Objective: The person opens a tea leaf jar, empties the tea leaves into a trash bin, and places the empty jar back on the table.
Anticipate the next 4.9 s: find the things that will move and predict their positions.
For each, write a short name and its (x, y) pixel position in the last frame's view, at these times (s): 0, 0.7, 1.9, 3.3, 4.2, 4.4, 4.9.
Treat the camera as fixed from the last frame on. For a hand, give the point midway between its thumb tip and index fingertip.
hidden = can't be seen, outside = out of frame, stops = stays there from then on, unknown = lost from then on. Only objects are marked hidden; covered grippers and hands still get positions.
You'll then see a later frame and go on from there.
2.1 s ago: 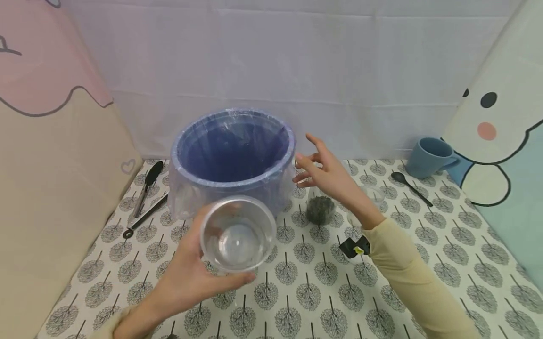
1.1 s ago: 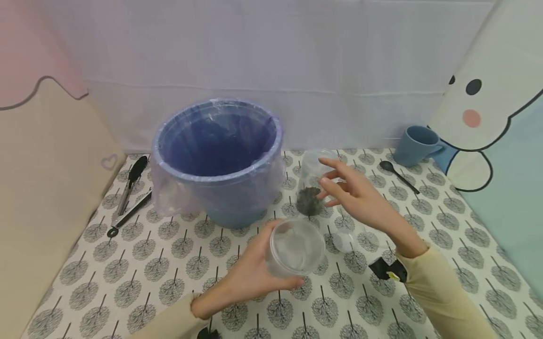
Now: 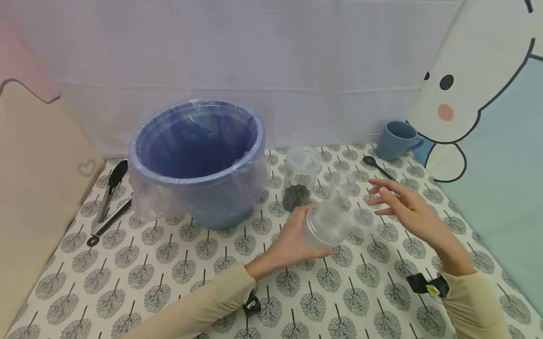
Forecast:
short clear plastic cup: (327, 226) (305, 237) (301, 243) (301, 243) (301, 243) (301, 243) hidden
clear jar with tea leaves: (300, 182) (300, 182) (300, 182) (296, 178) (273, 224) (269, 231) (258, 241)
clear plastic jar lid: (304, 158) (304, 158) (304, 158) (310, 148) (282, 187) (275, 199) (263, 214)
left hand: (323, 229) (303, 239) (284, 240) (258, 237) (251, 238) (255, 240) (261, 244)
right hand: (371, 186) (355, 170) (323, 155) (298, 157) (274, 198) (265, 209) (254, 223)

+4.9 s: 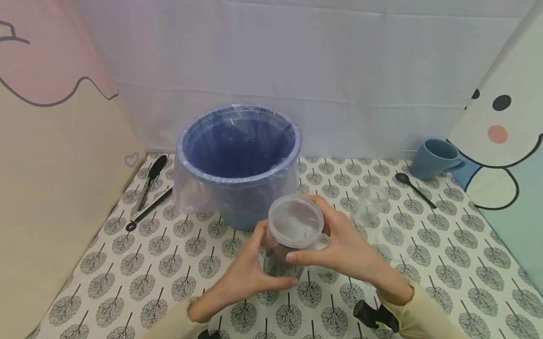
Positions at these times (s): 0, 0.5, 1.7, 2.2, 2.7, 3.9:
clear jar with tea leaves: (288, 247) (285, 251) (277, 264) (276, 268) (274, 262) (277, 276)
clear plastic jar lid: (295, 220) (293, 225) (285, 229) (288, 237) (292, 231) (304, 240)
left hand: (290, 249) (289, 248) (286, 260) (283, 267) (284, 261) (282, 277)
right hand: (287, 228) (284, 224) (265, 239) (268, 242) (263, 232) (281, 244)

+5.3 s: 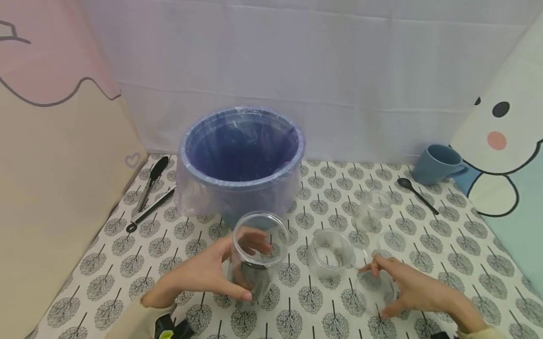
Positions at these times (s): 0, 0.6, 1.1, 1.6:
clear jar with tea leaves: (256, 262) (237, 254) (221, 242) (193, 219)
left hand: (258, 266) (241, 257) (225, 242) (197, 219)
right hand: (378, 295) (384, 257) (350, 173) (307, 143)

